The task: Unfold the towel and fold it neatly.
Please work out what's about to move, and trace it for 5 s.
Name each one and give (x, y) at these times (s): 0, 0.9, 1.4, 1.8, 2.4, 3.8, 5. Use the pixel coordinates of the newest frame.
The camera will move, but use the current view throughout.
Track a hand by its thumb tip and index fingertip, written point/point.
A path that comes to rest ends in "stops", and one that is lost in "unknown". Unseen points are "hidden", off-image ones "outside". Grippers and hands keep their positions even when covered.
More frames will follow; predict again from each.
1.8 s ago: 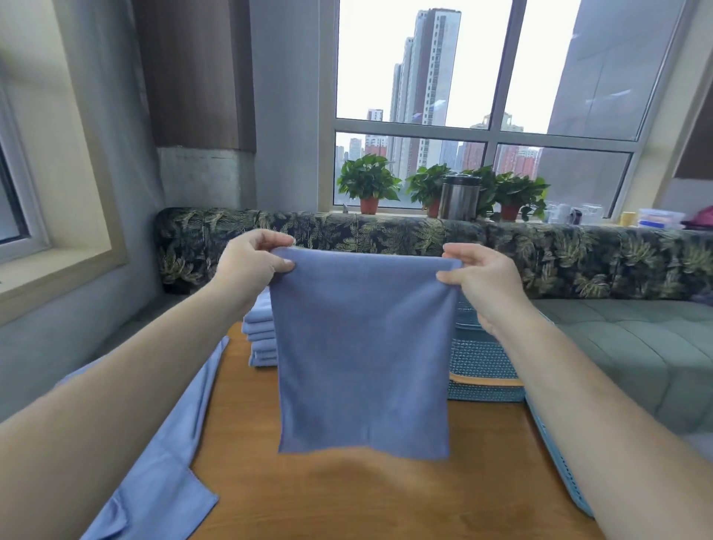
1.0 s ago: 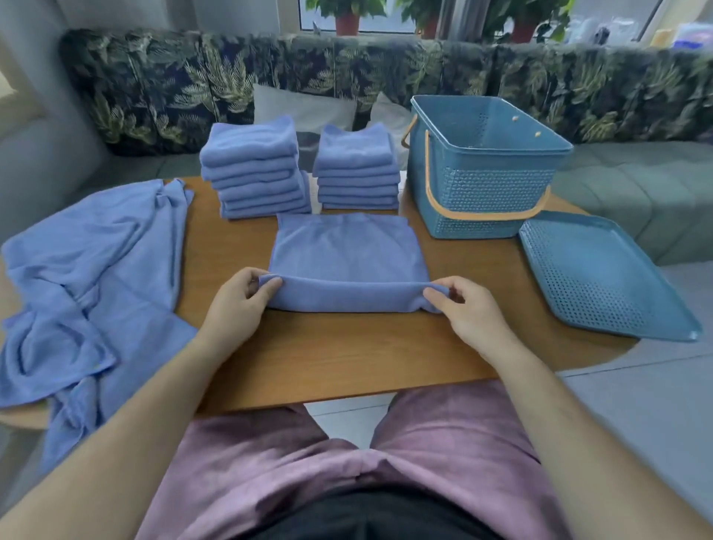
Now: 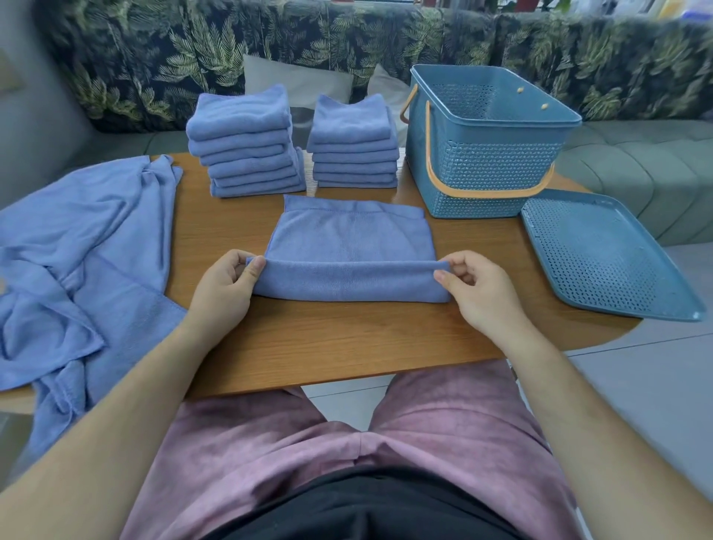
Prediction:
blue microfiber towel: (351, 251) (355, 250) (353, 260) (354, 268) (349, 303) (352, 349) (352, 353)
left hand: (259, 257)/(263, 268) (267, 262)/(269, 272) (261, 253)/(260, 300) (302, 303)/(299, 276) (330, 296)/(320, 296) (275, 268)/(280, 264) (279, 276)/(269, 282)
right hand: (437, 272)/(438, 268) (443, 271)/(445, 257) (453, 252)/(476, 284) (402, 319)/(404, 279) (366, 321)/(372, 281) (431, 268)/(431, 271) (428, 271)/(436, 273)

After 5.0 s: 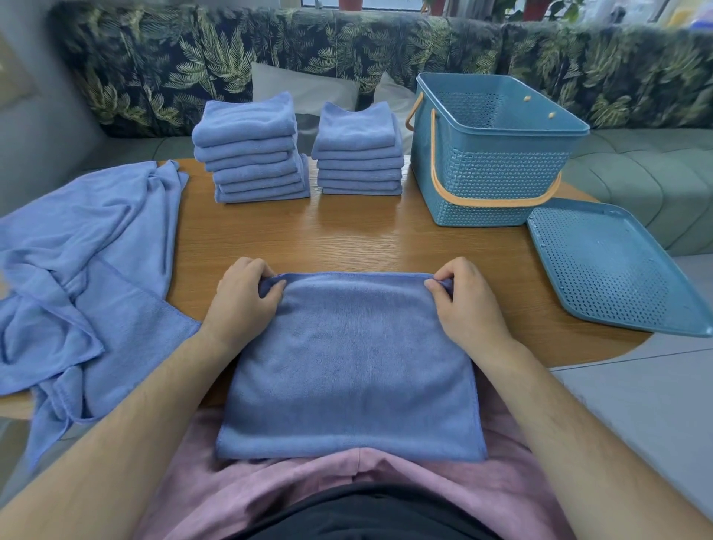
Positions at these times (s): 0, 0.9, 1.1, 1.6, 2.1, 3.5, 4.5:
blue microfiber towel: (353, 363) (353, 363) (353, 363) (353, 359) (349, 300) (343, 288) (350, 269)
left hand: (281, 283)/(271, 289) (277, 272)/(269, 281) (277, 272)/(268, 282) (273, 264)/(268, 276) (246, 184)/(248, 181) (242, 274)/(239, 268) (335, 243)/(335, 234)
right hand: (431, 281)/(439, 282) (430, 290)/(432, 290) (435, 279)/(436, 285) (437, 271)/(445, 281) (447, 190)/(447, 198) (446, 279)/(444, 274) (373, 240)/(370, 225)

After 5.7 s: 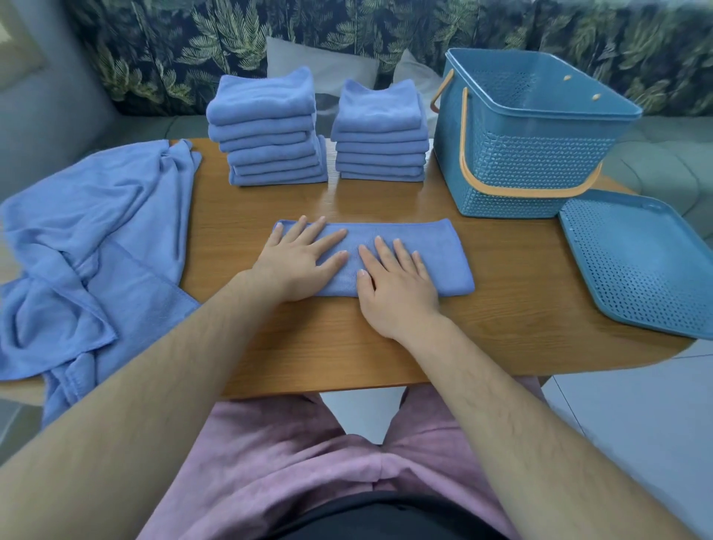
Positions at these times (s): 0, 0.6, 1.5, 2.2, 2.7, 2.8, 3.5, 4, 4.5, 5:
blue microfiber towel: (365, 254) (350, 265) (349, 267) (356, 274) (375, 295) (371, 293) (371, 277) (367, 268) (368, 275) (357, 166)
left hand: (345, 253)/(344, 229) (328, 285)/(315, 277) (347, 326)/(353, 316) (330, 286)/(330, 285) (345, 301)/(347, 287) (340, 295)/(345, 287) (345, 278)/(333, 245) (363, 294)/(368, 263) (359, 294)/(334, 256) (329, 162)/(325, 129)
right hand: (363, 269)/(365, 242) (367, 274)/(373, 255) (379, 346)/(369, 318) (395, 309)/(391, 280) (413, 279)/(411, 270) (403, 291)/(409, 273) (403, 271)/(407, 265) (375, 289)/(371, 261) (386, 286)/(391, 257) (391, 169)/(388, 141)

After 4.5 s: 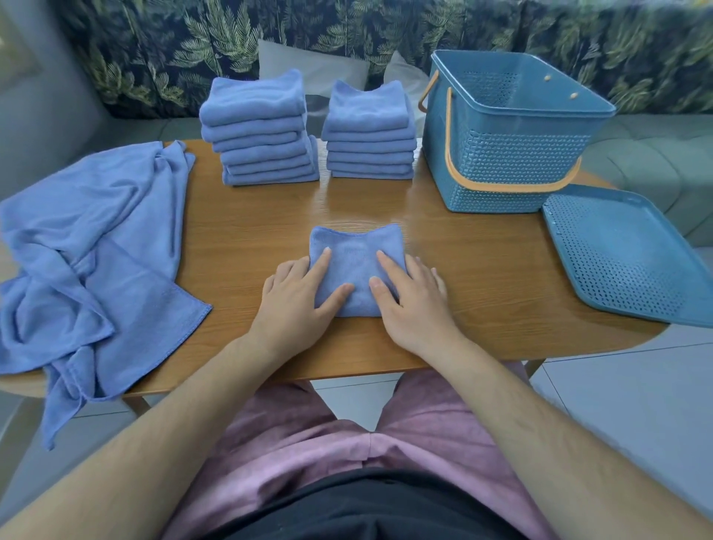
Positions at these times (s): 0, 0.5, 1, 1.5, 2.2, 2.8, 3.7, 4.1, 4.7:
blue microfiber towel: (358, 268) (346, 164) (368, 75) (367, 89) stops
blue microfiber towel: (61, 245) (61, 245) (61, 245) (61, 245) (61, 245) (36, 221) (179, 205) (368, 227) (372, 239)
left hand: (349, 286)/(326, 251) (318, 161)/(314, 128) (338, 72)/(354, 67) (360, 106)/(358, 100) (210, 178)/(220, 175) (92, 226)/(86, 234) (251, 220)/(248, 210) (404, 251)/(392, 218) (394, 261)/(384, 262)
right hand: (375, 278)/(380, 251) (378, 166)/(375, 139) (396, 69)/(397, 53) (369, 114)/(366, 102) (222, 183)/(217, 181) (116, 221)/(121, 215) (275, 190)/(280, 201) (426, 227)/(434, 225) (415, 245)/(430, 233)

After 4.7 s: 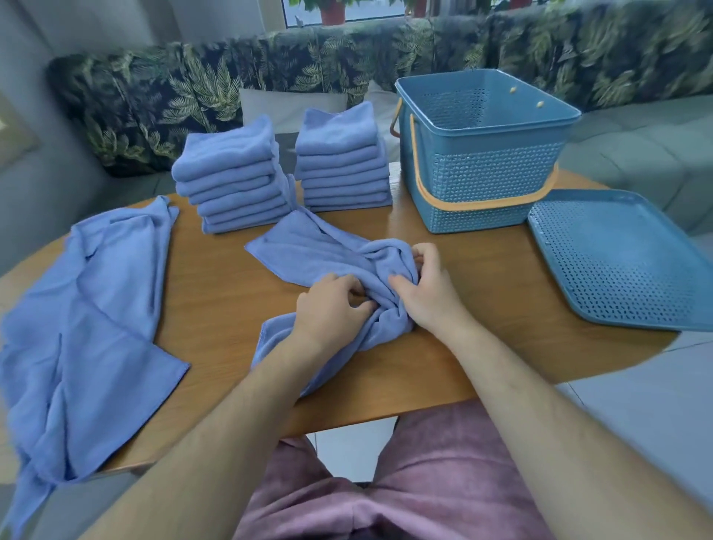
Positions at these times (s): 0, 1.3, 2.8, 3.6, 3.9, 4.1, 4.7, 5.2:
blue microfiber towel: (340, 278) (324, 306) (312, 284) (294, 172) (305, 179) (290, 172) (292, 193) (287, 142)
left hand: (373, 295)/(364, 296) (255, 296)/(248, 294) (196, 229)/(201, 211) (104, 105)/(116, 32) (102, 56)/(121, 31) (99, 56)/outside (62, 31)/outside (116, 43)/(115, 43)
right hand: (394, 276)/(407, 261) (405, 309)/(396, 294) (427, 218)/(411, 214) (409, 3)/outside (405, 16)/outside (410, 1)/outside outside (392, 12)/(383, 16)

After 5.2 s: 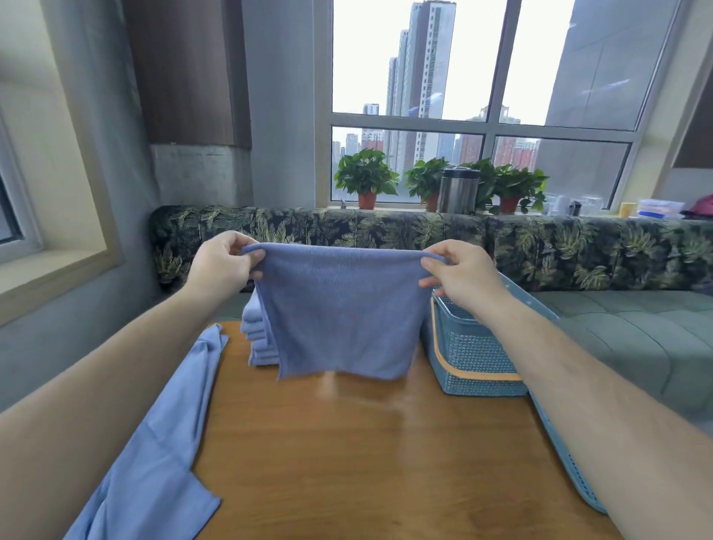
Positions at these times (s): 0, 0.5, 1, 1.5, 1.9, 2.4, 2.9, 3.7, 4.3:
blue microfiber towel: (340, 310) (347, 422) (348, 426) (346, 440) (345, 438) (348, 483) outside (361, 535) (363, 537)
left hand: (259, 252)/(258, 253) (263, 437)/(265, 441) (267, 442)/(265, 447) (276, 478)/(266, 468) (276, 471)/(279, 460) (321, 485)/(319, 464) (325, 483)/(324, 473) (290, 439)/(291, 435) (283, 436)/(280, 440)
right hand: (429, 260)/(424, 261) (436, 444)/(433, 450) (436, 448)/(435, 467) (415, 490)/(418, 480) (417, 485)/(409, 461) (393, 489)/(409, 508) (369, 518)/(385, 524) (405, 439)/(408, 432) (419, 431)/(417, 431)

